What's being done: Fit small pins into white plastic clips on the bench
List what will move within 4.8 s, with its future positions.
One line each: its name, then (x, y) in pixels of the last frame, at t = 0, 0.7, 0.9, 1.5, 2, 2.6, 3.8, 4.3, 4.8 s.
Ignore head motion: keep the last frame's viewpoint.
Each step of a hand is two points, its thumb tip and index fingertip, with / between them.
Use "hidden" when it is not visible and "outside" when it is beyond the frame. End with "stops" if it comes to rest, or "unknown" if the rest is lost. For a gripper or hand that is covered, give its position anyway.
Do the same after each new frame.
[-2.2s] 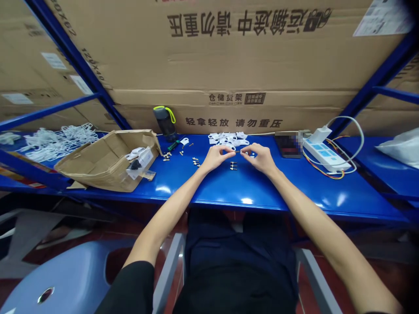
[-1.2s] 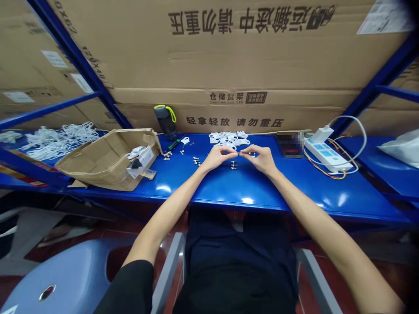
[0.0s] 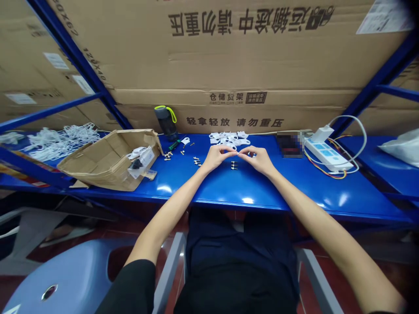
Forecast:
left hand: (239, 152)/(236, 153) (233, 159)/(233, 160) (231, 160)/(232, 160) (221, 181)/(222, 173) (225, 178)/(225, 170) (226, 181)/(226, 173) (226, 181)/(226, 173) (226, 181)/(225, 173) (215, 172)/(217, 160)
right hand: (238, 154)/(238, 156) (235, 159)/(234, 161) (236, 159)/(235, 161) (249, 182)/(246, 170) (247, 184)/(244, 173) unknown

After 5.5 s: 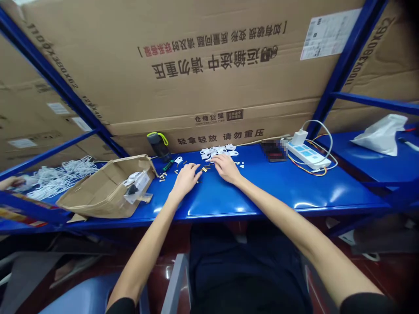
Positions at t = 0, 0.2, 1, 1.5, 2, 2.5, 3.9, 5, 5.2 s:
left hand: (202, 172)/(202, 167) (207, 171)/(206, 172) (227, 160)/(227, 162) (228, 165)/(225, 163) (227, 164)/(227, 163) (223, 161)/(223, 162) stops
right hand: (215, 163)/(209, 162) (236, 160)/(230, 161) (229, 162)/(226, 157) (226, 167)/(225, 168) (228, 162)/(230, 164) (243, 158)/(241, 158) (228, 160)/(229, 159) stops

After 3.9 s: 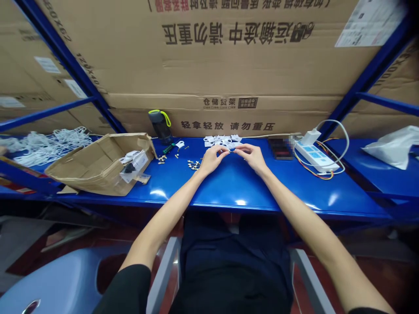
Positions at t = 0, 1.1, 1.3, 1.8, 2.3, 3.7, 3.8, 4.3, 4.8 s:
small brass pin with white fitting: (232, 151) (232, 151) (231, 151) (231, 152) (231, 152) (227, 167) stops
left hand: (229, 152)/(228, 153) (230, 151)/(229, 152) (230, 150)/(229, 151) (230, 151)/(230, 151) (230, 151)/(230, 152) (224, 151)/(221, 158) (221, 149)/(219, 155) (208, 151)/(208, 153) (205, 157)/(208, 156)
right hand: (234, 151)/(234, 150) (233, 150)/(233, 149) (234, 150)/(233, 148) (233, 151)/(231, 150) (233, 152)/(234, 153) (231, 162)/(231, 164) (238, 155)/(237, 158) (243, 156)/(242, 156) (243, 155)/(242, 157)

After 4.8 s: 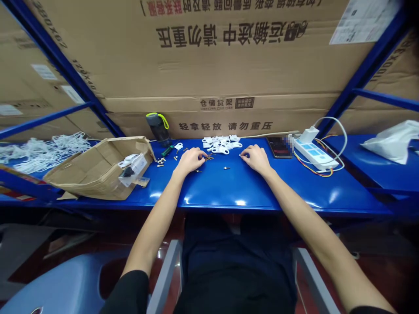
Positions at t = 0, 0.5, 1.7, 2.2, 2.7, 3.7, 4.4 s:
small brass pin with white fitting: hidden (213, 158) (221, 162) (224, 162) (224, 159) stops
left hand: (204, 158)/(207, 157) (209, 160)/(212, 158) (219, 161)/(219, 161) (222, 161)/(222, 163) (223, 160)/(224, 160) stops
right hand: (242, 155)/(241, 157) (243, 155)/(241, 157) (243, 155)/(241, 156) (226, 163)/(225, 162) (228, 159)/(227, 161) (241, 155)/(239, 154) (231, 155)/(232, 157)

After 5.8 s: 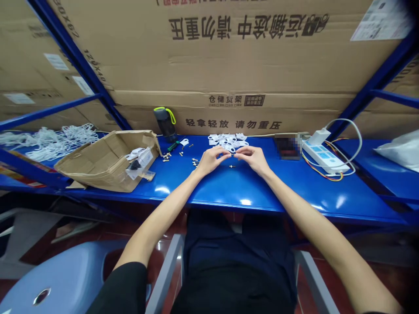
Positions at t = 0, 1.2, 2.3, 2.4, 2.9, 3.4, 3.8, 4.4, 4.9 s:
small brass pin with white fitting: (232, 154) (231, 157) (231, 159) (231, 159) (231, 163) stops
left hand: (231, 156)/(231, 155) (231, 158)/(231, 158) (230, 158)/(229, 159) (230, 159)/(230, 161) (231, 163)/(230, 164) (221, 154)/(222, 154) stops
right hand: (234, 156)/(236, 154) (231, 159)/(231, 159) (233, 159)/(232, 160) (233, 160)/(232, 161) (234, 163)/(232, 164) (233, 163)/(232, 165) (243, 153)/(240, 154) (246, 152)/(243, 154) (249, 154)/(248, 154)

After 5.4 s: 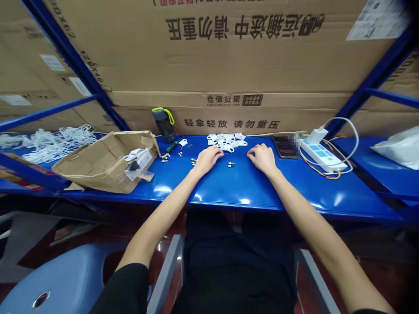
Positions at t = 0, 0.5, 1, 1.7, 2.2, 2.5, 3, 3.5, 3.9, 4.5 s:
small brass pin with white fitting: (223, 154) (224, 153) (229, 153) (230, 153) (230, 155) (231, 155) (231, 154) (231, 155) (231, 156) (230, 161)
left hand: (223, 154)/(223, 155) (224, 153)/(224, 155) (228, 155)/(228, 156) (228, 154)/(228, 155) (228, 155)/(229, 156) (229, 155)/(229, 155) (228, 154)/(228, 154) (228, 155)/(228, 156) (229, 156)/(229, 157) (228, 161)/(228, 162)
right hand: (249, 154)/(248, 156) (244, 149)/(242, 151) (233, 155)/(232, 155) (232, 154)/(232, 154) (231, 157)/(229, 157) (232, 154)/(233, 156) (233, 154)/(233, 156) (232, 155)/(233, 156) (231, 155)/(231, 158) (232, 161)/(231, 162)

